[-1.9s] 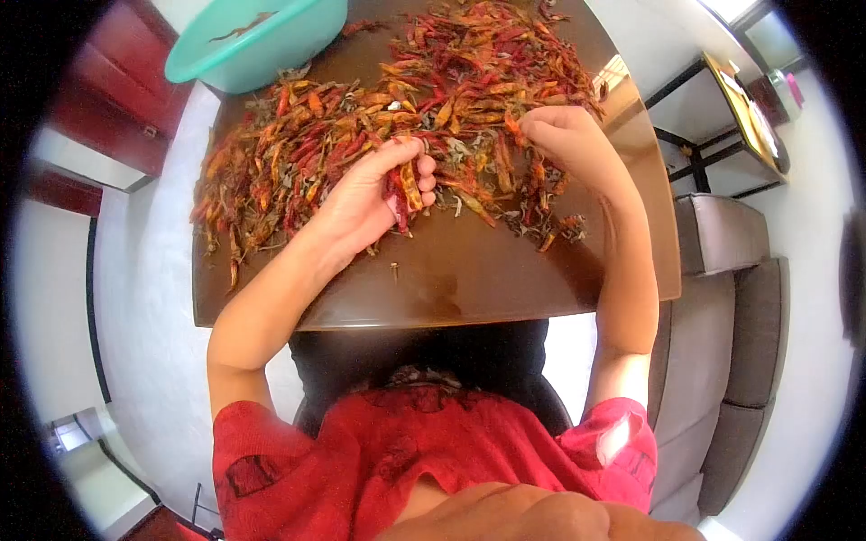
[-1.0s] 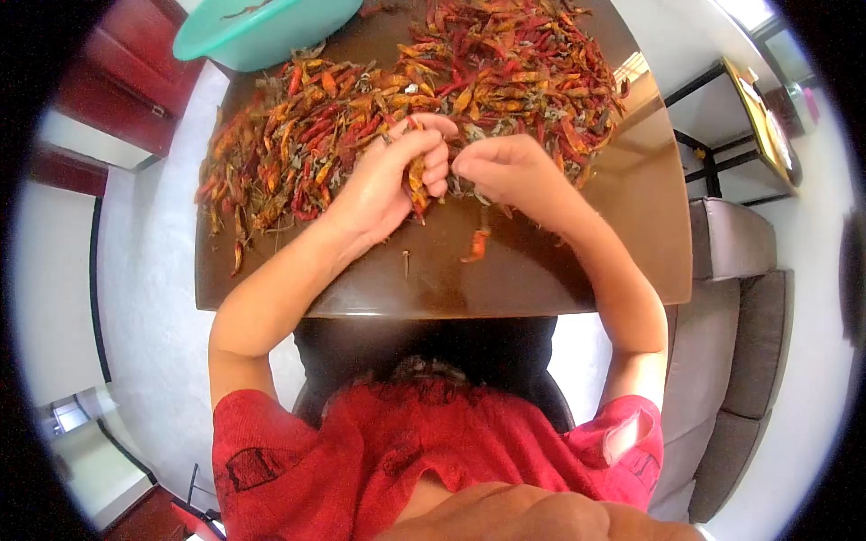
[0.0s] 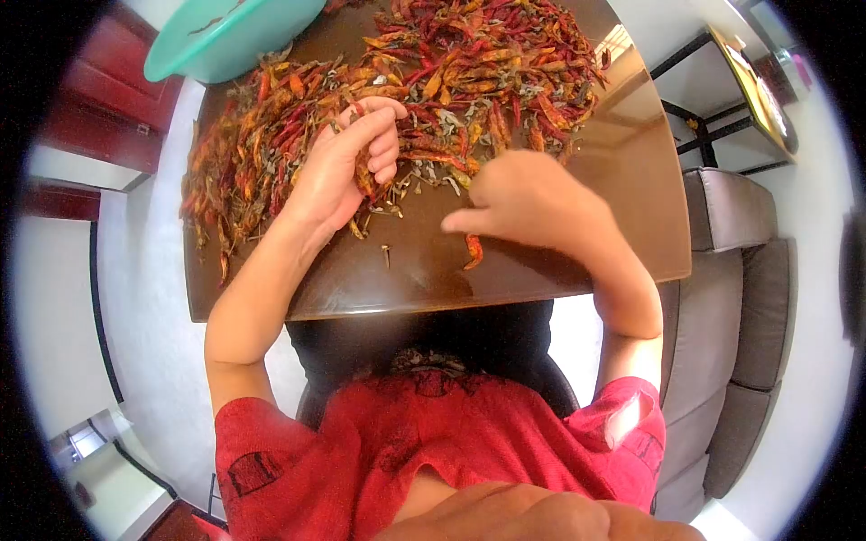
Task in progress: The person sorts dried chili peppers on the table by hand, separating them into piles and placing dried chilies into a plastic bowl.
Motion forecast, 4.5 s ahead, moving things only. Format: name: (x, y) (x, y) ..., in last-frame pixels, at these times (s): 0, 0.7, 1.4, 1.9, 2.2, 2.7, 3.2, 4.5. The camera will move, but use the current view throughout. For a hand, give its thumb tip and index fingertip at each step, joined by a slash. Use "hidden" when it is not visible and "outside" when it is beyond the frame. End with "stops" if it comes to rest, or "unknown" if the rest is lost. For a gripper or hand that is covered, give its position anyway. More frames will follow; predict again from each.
bunch of dried red and yellow chilies: (363, 162) (413, 183) (377, 145) (377, 144) (379, 149) (369, 132) (410, 163) (366, 149)
slender orange-brown chili: (498, 128) (498, 128) (498, 128) (481, 135) (416, 135) (403, 132) hidden hidden
left hand: (389, 108)/(400, 113) (445, 177)/(442, 176) (408, 124)/(411, 137) (413, 129)/(430, 120) (418, 131)/(436, 123) (405, 124)/(407, 123) (439, 169)/(437, 165) (397, 118)/(409, 105)
right hand: (464, 218)/(498, 208) (439, 150)/(452, 165) (506, 123)/(524, 132) (486, 106)/(498, 124) (442, 135)/(461, 162) (437, 147)/(444, 170) (468, 82)/(449, 77) (447, 74)/(440, 75)

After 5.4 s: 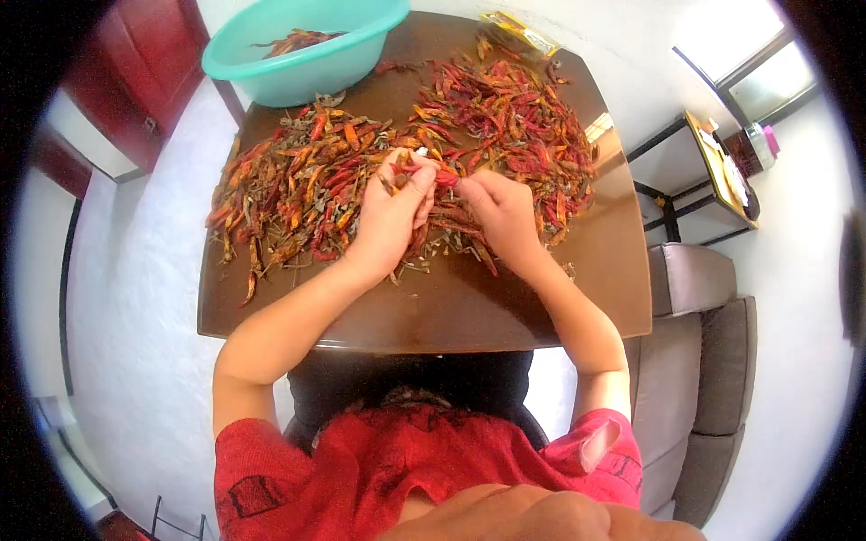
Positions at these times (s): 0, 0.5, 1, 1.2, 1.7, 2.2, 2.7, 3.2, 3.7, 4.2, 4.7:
bunch of dried red and yellow chilies: (403, 183) (373, 177) (380, 182) (396, 194) (406, 203) (410, 204) (404, 182) (424, 221) (393, 197) (412, 200) (410, 178)
bright red dried chili: (444, 177) (392, 143) (399, 149) (411, 171) hidden hidden hidden hidden hidden hidden hidden
dark red dried chili: hidden hidden hidden (504, 123) (450, 186) (421, 188) hidden hidden hidden hidden hidden
short red dried chili: hidden hidden hidden hidden hidden hidden (431, 199) (456, 218) (458, 185) (462, 178) (456, 183)
left hand: (426, 165)/(427, 169) (377, 131)/(378, 140) (382, 137)/(386, 149) (400, 150)/(409, 156) (436, 165)/(437, 173) (423, 160)/(430, 174) (427, 163)/(426, 173) (444, 184)/(446, 193) (399, 147)/(406, 158) (439, 172)/(450, 167) (444, 176)/(443, 173)
right hand: (461, 182)/(464, 198) (484, 156)/(469, 137) (481, 152)/(472, 138) (502, 141)/(498, 135) (446, 199)/(457, 209) (494, 168)/(487, 172) (434, 212)/(434, 214) (446, 226)/(448, 230) (455, 199)/(442, 181) (455, 197)/(438, 181) (453, 199)/(437, 193)

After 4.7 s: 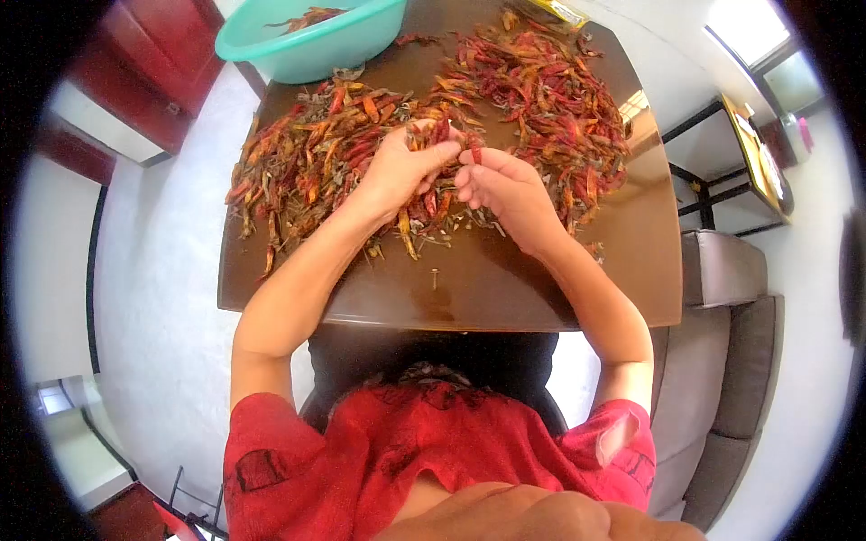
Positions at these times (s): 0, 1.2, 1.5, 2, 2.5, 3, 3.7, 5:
bunch of dried red and yellow chilies: (428, 149) (448, 164) (453, 178) (450, 172) (449, 159) (450, 121) (328, 6) (315, 17)
short red dried chili: (476, 154) (469, 160) (475, 175) (477, 172) hidden hidden hidden hidden
left hand: (462, 146)/(463, 143) (479, 177)/(471, 175) (471, 195)/(466, 175) (482, 193)/(481, 184) (496, 155)/(486, 147) (515, 101)/(496, 105) outside (477, 129)/(482, 126)
right hand: (473, 171)/(456, 165) (485, 165)/(487, 164) (490, 189)/(502, 187) (488, 191)/(487, 201) (541, 160)/(539, 165) (506, 185)/(506, 179) (455, 260)/(454, 254) (512, 166)/(506, 162)

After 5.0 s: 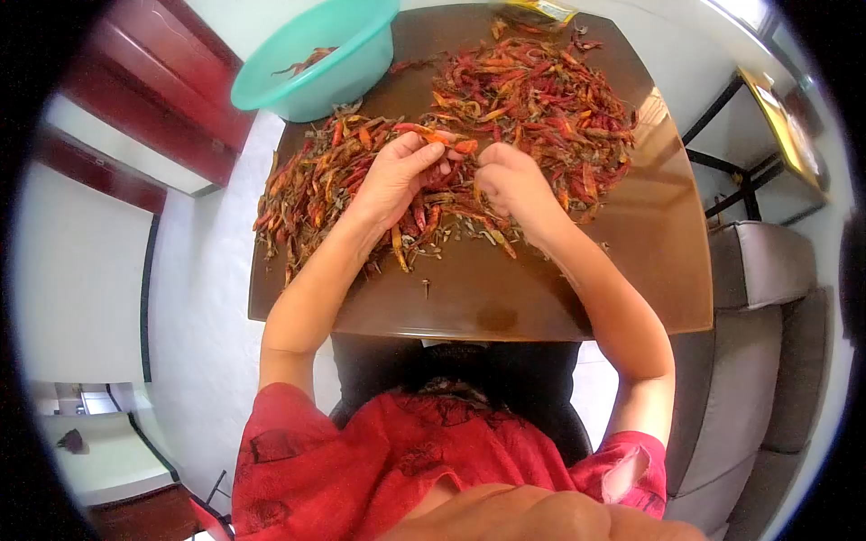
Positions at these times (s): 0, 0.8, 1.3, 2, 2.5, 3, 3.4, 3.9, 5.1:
bright orange dried chili: (449, 141) (436, 142) (429, 169) (438, 182) (445, 213) (434, 174) (403, 183) (463, 215) (396, 166)
curved dark red chili: (440, 168) (415, 194) (406, 181) (397, 209) (409, 204) (421, 199) (429, 196) hidden hidden
left hand: (439, 143)/(449, 139) (440, 158)/(445, 162) (408, 137)/(442, 145) (435, 179)/(441, 188) (456, 192)/(458, 209) (438, 154)/(457, 168) (416, 150)/(455, 153) (477, 223)/(470, 213) (433, 166)/(424, 182)
right hand: (481, 172)/(477, 169) (480, 157)/(470, 172) (447, 188)/(450, 198) (460, 181)/(464, 194) (465, 168)/(471, 194) (494, 151)/(475, 148) (500, 150)/(486, 143) (489, 150)/(476, 140) (493, 144)/(507, 144)

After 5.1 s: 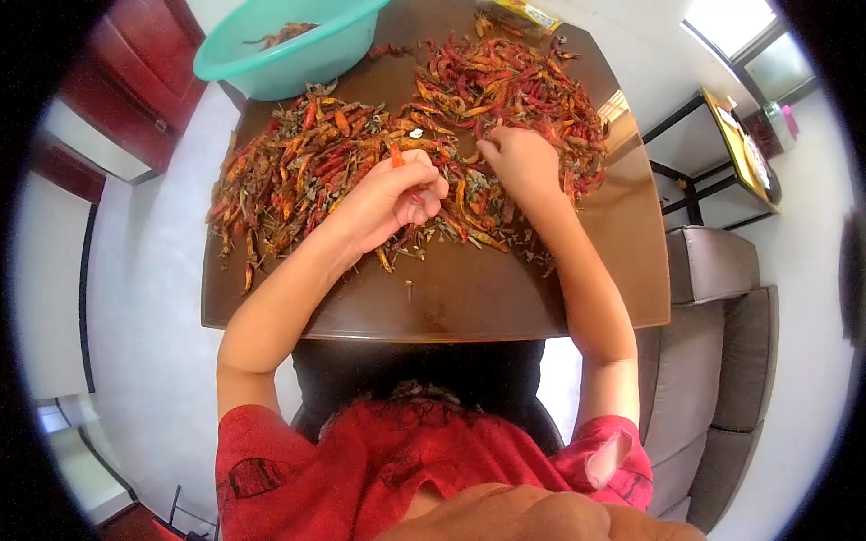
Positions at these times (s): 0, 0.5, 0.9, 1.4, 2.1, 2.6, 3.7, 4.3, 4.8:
bright orange dried chili: (396, 158) (394, 164) (420, 195) (412, 188) (400, 178) (407, 184) (398, 173) (397, 171) (408, 193)
thin dark red chili: hidden (455, 140) hidden hidden (421, 165) (425, 173) (407, 166) (411, 162) (414, 174)
thin dark red chili: hidden hidden hidden hidden (444, 161) (452, 184) (424, 196) (411, 203) hidden
wrinkled red chili: hidden hidden hidden hidden hidden hidden (493, 154) (449, 180) (453, 175)
left hand: (438, 162)/(426, 178) (434, 156)/(450, 151) (450, 184)/(438, 191) (448, 177)/(448, 197) (444, 172)/(461, 172) (450, 181)/(457, 185) (442, 161)/(462, 164) (442, 163)/(445, 172) (448, 177)/(439, 182)
right hand: (484, 143)/(495, 144) (472, 159)/(478, 159) (452, 174)/(456, 183) (469, 127)/(468, 129) (460, 175)/(451, 199) (454, 208)/(449, 230) (513, 149)/(510, 161) (463, 194)/(461, 182) (517, 148)/(520, 153)

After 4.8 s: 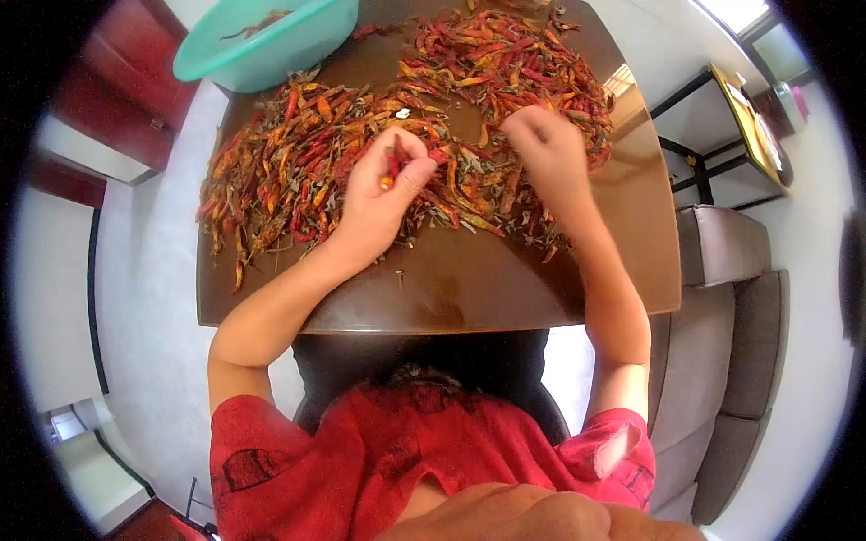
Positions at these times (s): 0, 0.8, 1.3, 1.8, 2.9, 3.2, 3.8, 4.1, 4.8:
bright orange dried chili: (387, 180) (364, 149) hidden hidden hidden hidden hidden hidden hidden
thin dark red chili: (392, 158) (377, 141) hidden hidden hidden hidden hidden hidden hidden
wrinkled red chili: (436, 157) (391, 178) (380, 174) hidden hidden hidden hidden hidden hidden
dark red dried chili: hidden (467, 127) (413, 150) (379, 164) (395, 186) (391, 150) (392, 174) (397, 178) (411, 211)
red-orange dried chili: hidden hidden hidden hidden (478, 120) (424, 161) (404, 151) (403, 166) (426, 210)
left hand: (430, 160)/(420, 165) (407, 138)/(431, 139) (399, 131)/(421, 137) (390, 127)/(394, 148) (416, 141)/(438, 141) (420, 148)/(426, 145) (392, 131)/(401, 149) (406, 135)/(410, 148) (432, 171)/(437, 195)
right hand: (509, 124)/(512, 129) (479, 143)/(466, 152) (444, 197)/(443, 202) (542, 135)/(534, 131) (493, 121)/(471, 127) (450, 159)/(432, 170) (538, 115)/(548, 117) (535, 107)/(542, 106) (454, 170)/(453, 163)

